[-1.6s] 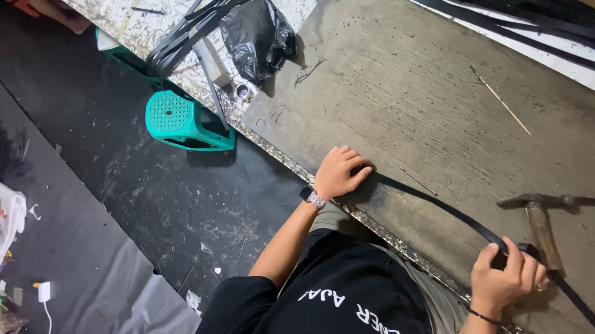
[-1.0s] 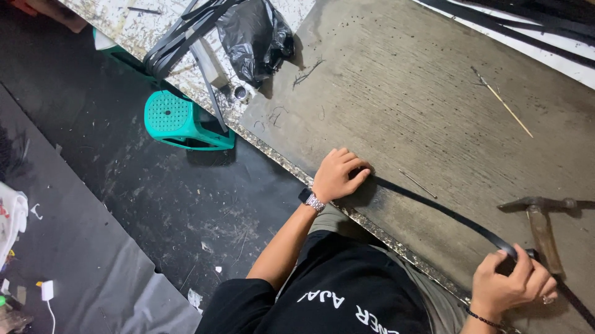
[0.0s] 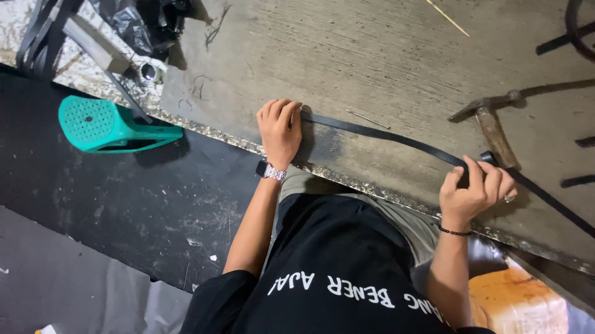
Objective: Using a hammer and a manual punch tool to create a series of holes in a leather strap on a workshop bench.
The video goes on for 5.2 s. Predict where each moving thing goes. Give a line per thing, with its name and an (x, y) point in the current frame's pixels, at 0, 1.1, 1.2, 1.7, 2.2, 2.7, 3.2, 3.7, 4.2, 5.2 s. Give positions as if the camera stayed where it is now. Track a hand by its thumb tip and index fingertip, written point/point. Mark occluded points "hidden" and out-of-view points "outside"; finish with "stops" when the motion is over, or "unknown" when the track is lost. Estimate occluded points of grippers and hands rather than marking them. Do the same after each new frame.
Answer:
black leather strap: (428, 148) (400, 149) (403, 150) (406, 151) (407, 150) (410, 151) (418, 154) (408, 159) (400, 156) (418, 158)
right hand: (465, 168)/(462, 159) (450, 169)/(446, 164) (450, 167)/(445, 163) (451, 165)/(449, 161) (454, 162)/(450, 158) (457, 165)/(451, 159) (459, 170)/(450, 162) (446, 166)/(448, 169) (451, 165)/(448, 159) (457, 164)/(451, 164)

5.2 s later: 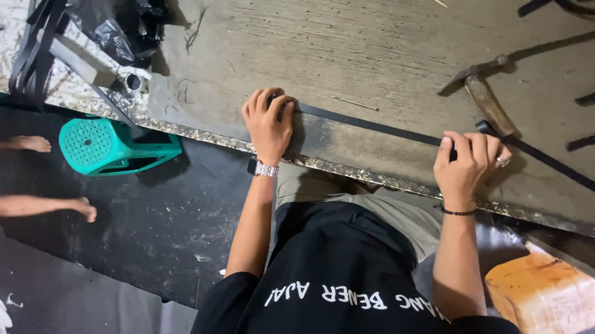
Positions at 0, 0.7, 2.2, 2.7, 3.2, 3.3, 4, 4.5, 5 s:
black leather strap: (409, 135) (417, 134) (419, 134) (417, 134) (412, 135) (412, 135) (414, 134) (412, 141) (378, 133)
left hand: (289, 101)/(288, 100) (291, 103)/(292, 101) (290, 103)/(291, 101) (290, 102)/(292, 101) (287, 103)/(288, 101) (287, 104)/(287, 101) (291, 101)/(292, 101) (294, 103)/(292, 99) (256, 98)/(255, 94)
right hand: (451, 136)/(444, 137) (456, 135)/(448, 136) (457, 135)/(452, 134) (458, 135)/(452, 134) (456, 138)/(450, 135) (455, 139)/(449, 134) (458, 136)/(449, 135) (434, 141)/(442, 137) (383, 136)/(388, 134)

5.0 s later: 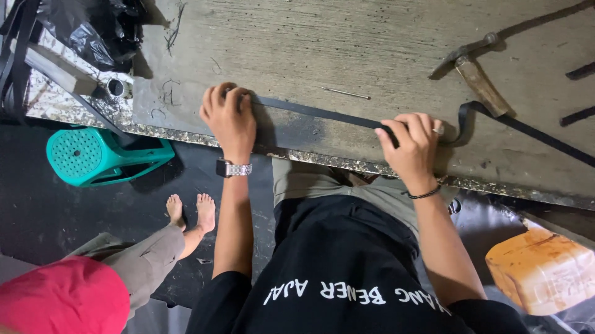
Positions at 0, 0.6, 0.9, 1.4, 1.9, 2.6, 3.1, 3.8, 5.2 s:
black leather strap: (372, 123) (341, 109) (368, 116) (408, 124) (433, 128) (430, 129) (426, 130) (422, 129) (428, 130)
left hand: (245, 97)/(244, 93) (213, 92)/(214, 89) (214, 92)/(214, 89) (261, 101)/(255, 101) (293, 103)/(290, 106) (285, 100)/(284, 103) (282, 101)/(282, 104) (278, 101)/(279, 102) (298, 110)/(296, 108)
right hand: (378, 126)/(383, 124) (341, 123)/(347, 107) (391, 139)/(404, 119) (455, 144)/(466, 129) (501, 149)/(504, 134) (502, 155)/(505, 137) (502, 158)/(505, 140) (504, 156)/(506, 140) (507, 159)/(526, 138)

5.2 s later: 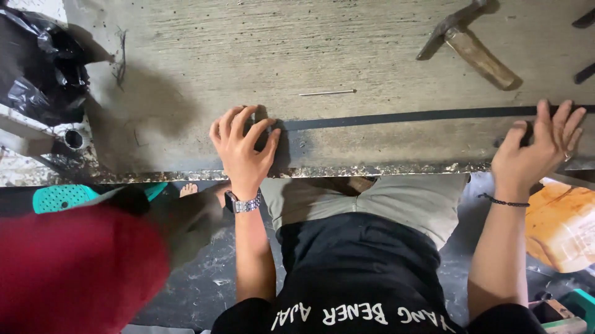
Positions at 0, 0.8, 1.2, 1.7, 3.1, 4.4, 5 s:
black leather strap: (428, 115) (434, 111) (419, 112) (417, 113) (409, 113) (432, 107) (432, 107)
thin metal punch tool: (328, 93) (328, 93) (332, 94) (320, 87) (289, 115) (304, 110) (303, 108)
left hand: (276, 125)/(273, 123) (243, 116)/(246, 110) (331, 96)/(332, 88) (314, 86)/(322, 85) (295, 123)/(301, 119) (313, 115)/(319, 109) (293, 123)/(298, 119)
right hand: (523, 129)/(541, 102) (541, 118)/(563, 97) (404, 129)/(405, 116) (403, 130)/(406, 118) (337, 136)/(335, 127) (139, 280)/(98, 265) (53, 318)/outside

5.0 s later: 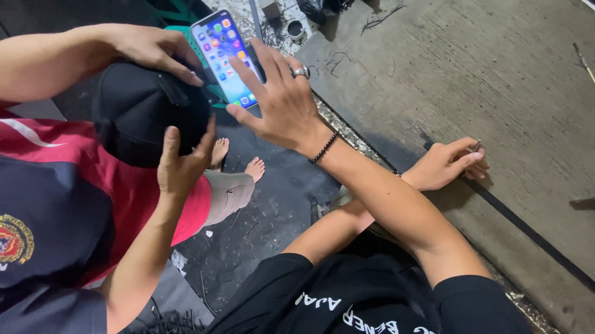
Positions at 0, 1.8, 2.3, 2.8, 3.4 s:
black leather strap: (530, 232) (530, 232) (530, 232) (530, 232) (516, 232)
left hand: (459, 149)/(461, 150) (472, 154)/(477, 156) (476, 152)/(477, 159) (476, 154)/(476, 158) (476, 160)/(475, 162)

